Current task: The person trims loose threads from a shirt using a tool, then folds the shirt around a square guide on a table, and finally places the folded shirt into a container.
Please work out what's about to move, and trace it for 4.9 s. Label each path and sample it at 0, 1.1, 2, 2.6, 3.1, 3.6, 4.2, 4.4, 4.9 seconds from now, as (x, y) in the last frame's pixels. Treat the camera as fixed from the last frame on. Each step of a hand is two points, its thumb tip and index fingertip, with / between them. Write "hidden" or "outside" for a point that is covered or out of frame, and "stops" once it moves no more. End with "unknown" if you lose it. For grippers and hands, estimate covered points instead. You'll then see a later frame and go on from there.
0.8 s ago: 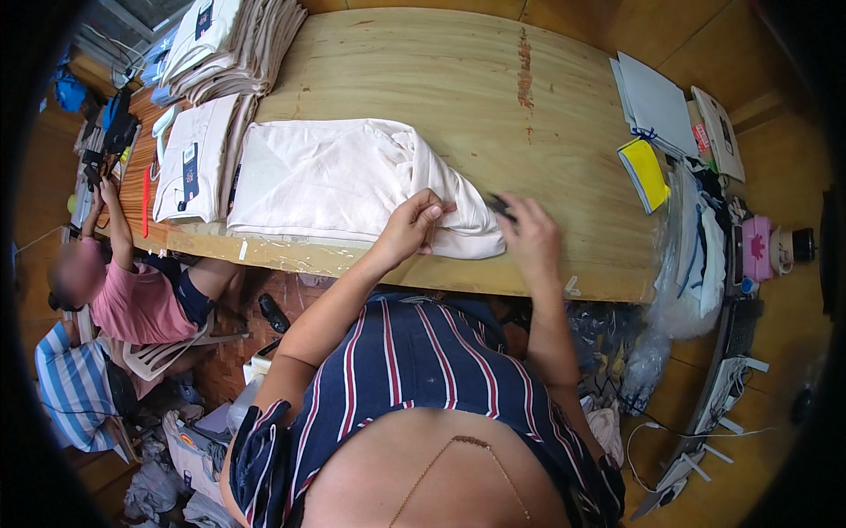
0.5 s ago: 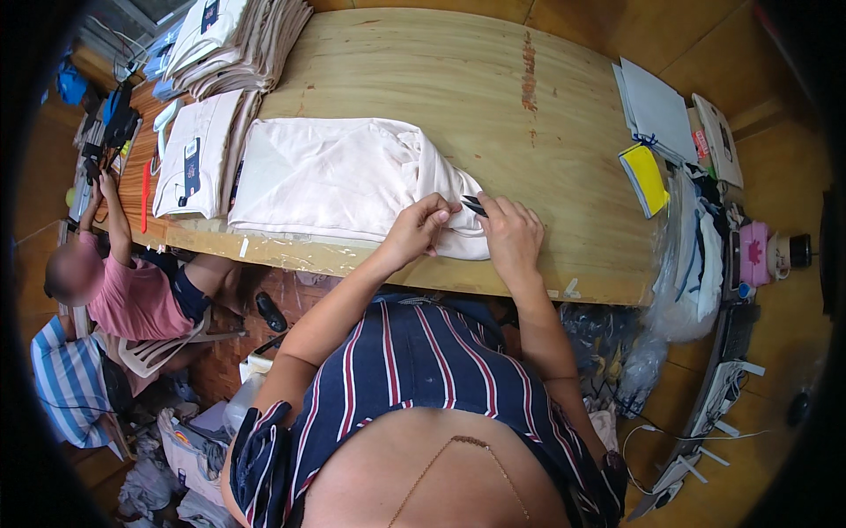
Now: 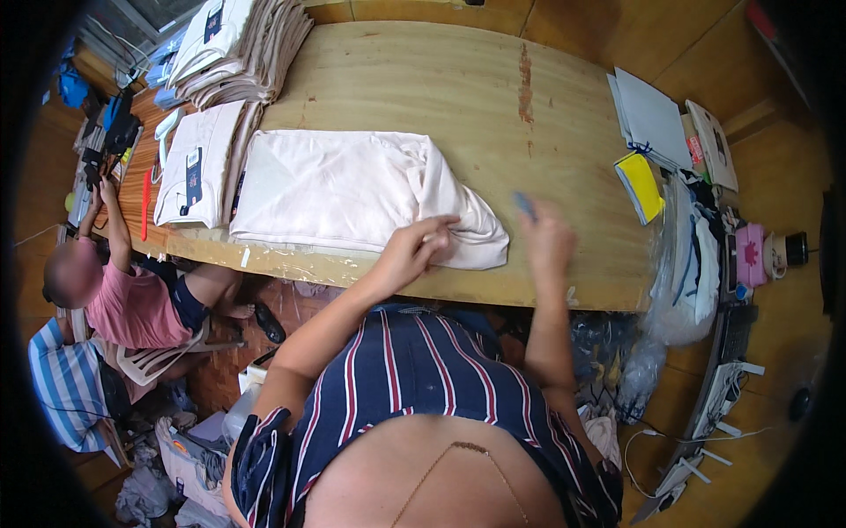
pale pink shirt with hang tag: (360, 191) (372, 192) (377, 192) (375, 192) (359, 191) (360, 192) (414, 214) (411, 227) (429, 217)
black thread snips: (525, 206) (641, 257) stops
left hand: (441, 241)/(442, 244) (490, 257)/(504, 235) (499, 271)/(515, 229) (494, 269)/(506, 228) (500, 268)/(507, 230) (496, 250)/(503, 220) (420, 223)/(439, 238) (333, 247)/(336, 237) (351, 169)/(349, 182)
right hand: (528, 216)/(537, 201) (509, 216)/(512, 211) (529, 180)/(523, 171) (509, 157)/(514, 153) (469, 186)/(454, 161) (501, 171)/(475, 156) (531, 121)/(523, 116) (401, 140)/(411, 134) (447, 133)/(461, 137)

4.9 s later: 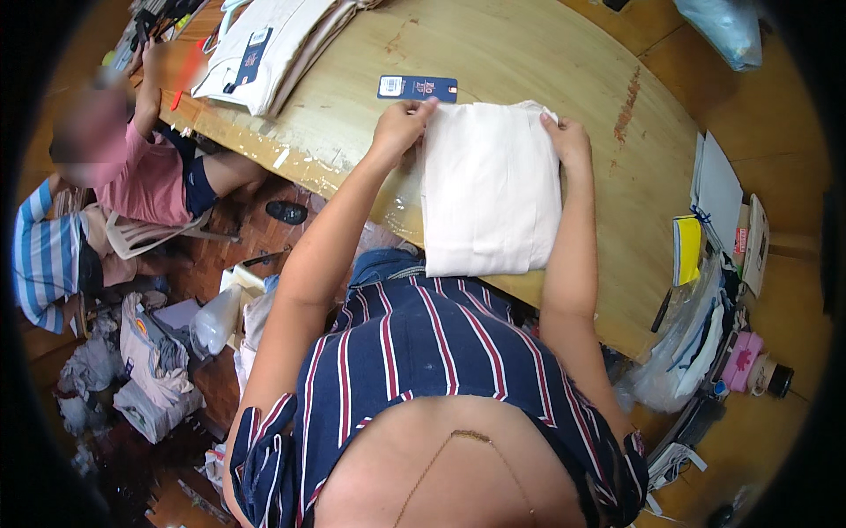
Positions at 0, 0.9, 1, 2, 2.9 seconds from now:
pale pink shirt with hang tag: (490, 187) (538, 79) (546, 59) (483, 150) (485, 154)
left hand: (435, 107)/(424, 119) (489, 8)/outside (490, 3)/outside (495, 189)/(492, 145) (424, 173)/(385, 145)
right hand: (540, 115)/(550, 124) (649, 65)/(662, 53) (659, 67)/(672, 53) (546, 198)/(544, 186) (528, 186)/(513, 179)

